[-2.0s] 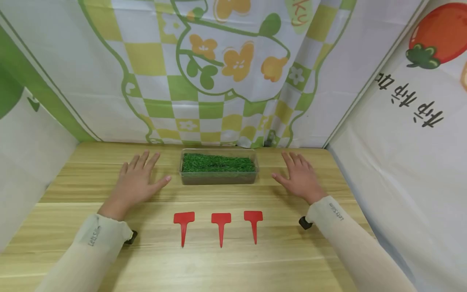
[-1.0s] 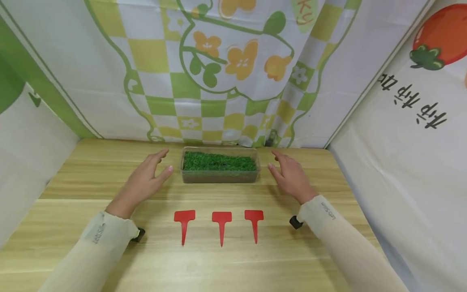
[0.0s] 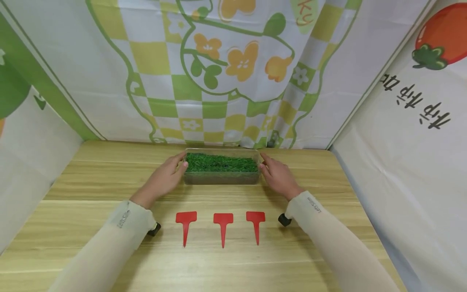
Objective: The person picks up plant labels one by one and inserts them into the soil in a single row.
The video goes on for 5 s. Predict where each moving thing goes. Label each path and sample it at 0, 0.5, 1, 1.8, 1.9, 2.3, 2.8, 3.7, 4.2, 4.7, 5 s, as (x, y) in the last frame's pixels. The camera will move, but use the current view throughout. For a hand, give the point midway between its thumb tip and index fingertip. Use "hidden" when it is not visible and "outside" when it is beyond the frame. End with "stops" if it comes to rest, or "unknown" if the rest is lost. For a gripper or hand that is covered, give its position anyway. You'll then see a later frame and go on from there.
left hand: (182, 156) (181, 158) (182, 159) (181, 162) (181, 162) (180, 165) stops
right hand: (253, 158) (250, 159) (251, 159) (252, 162) (252, 162) (252, 165) (252, 166) (251, 166) (225, 200) (212, 220) (210, 227)

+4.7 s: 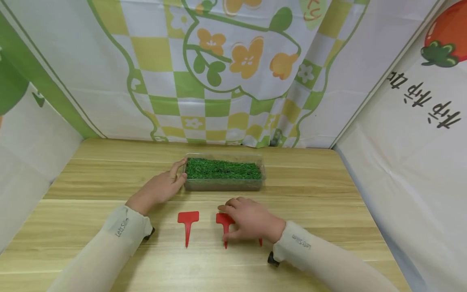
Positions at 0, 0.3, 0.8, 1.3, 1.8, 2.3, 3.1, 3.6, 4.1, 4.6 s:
red T-shaped plant label: (225, 223) (225, 223) (223, 223) (224, 221) (224, 218) (226, 219) (222, 196) (213, 177) (212, 161) (209, 160)
right hand: (215, 220) (212, 227) (212, 227) (213, 224) (213, 214) (217, 210) (213, 191) (206, 173) (204, 158) (200, 155)

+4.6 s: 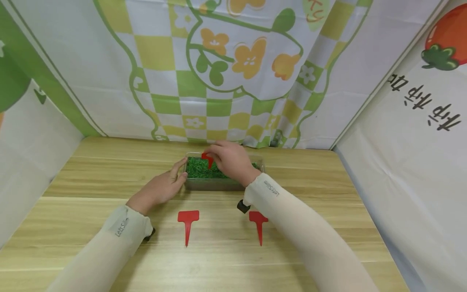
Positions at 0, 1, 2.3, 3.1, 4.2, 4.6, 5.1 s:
right hand: (201, 155) (197, 160) (196, 161) (196, 159) (203, 183) (194, 200) (184, 218)

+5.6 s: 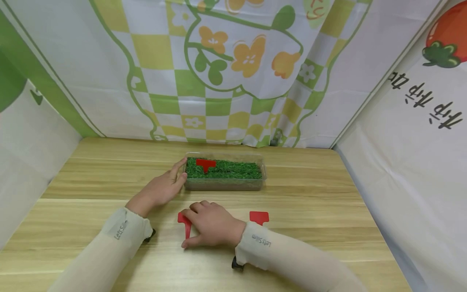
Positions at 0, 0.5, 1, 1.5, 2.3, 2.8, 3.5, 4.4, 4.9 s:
red T-shaped plant label: (188, 222) (187, 222) (186, 222) (189, 221) (197, 219) (207, 213) (223, 190) (233, 161) (231, 163)
right hand: (177, 227) (175, 230) (176, 230) (178, 227) (189, 211) (198, 205) (215, 183) (227, 155) (221, 157)

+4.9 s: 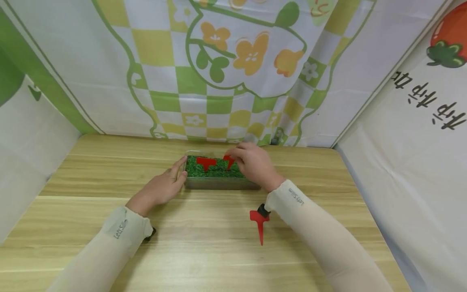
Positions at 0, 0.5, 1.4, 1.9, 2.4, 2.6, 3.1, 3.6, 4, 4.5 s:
right hand: (222, 156) (220, 159) (219, 160) (219, 161) (218, 161) (218, 162) (221, 159) (232, 164) (239, 175) (246, 194)

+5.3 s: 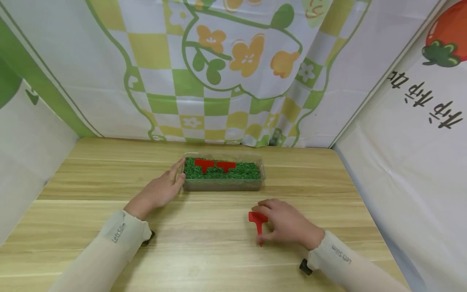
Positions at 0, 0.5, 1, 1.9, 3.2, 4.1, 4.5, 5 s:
red T-shaped plant label: (258, 221) (258, 222) (258, 222) (262, 221) (261, 220) (261, 183) (260, 168) (255, 161)
right hand: (248, 222) (246, 226) (246, 227) (248, 224) (251, 213) (252, 178) (253, 162) (248, 156)

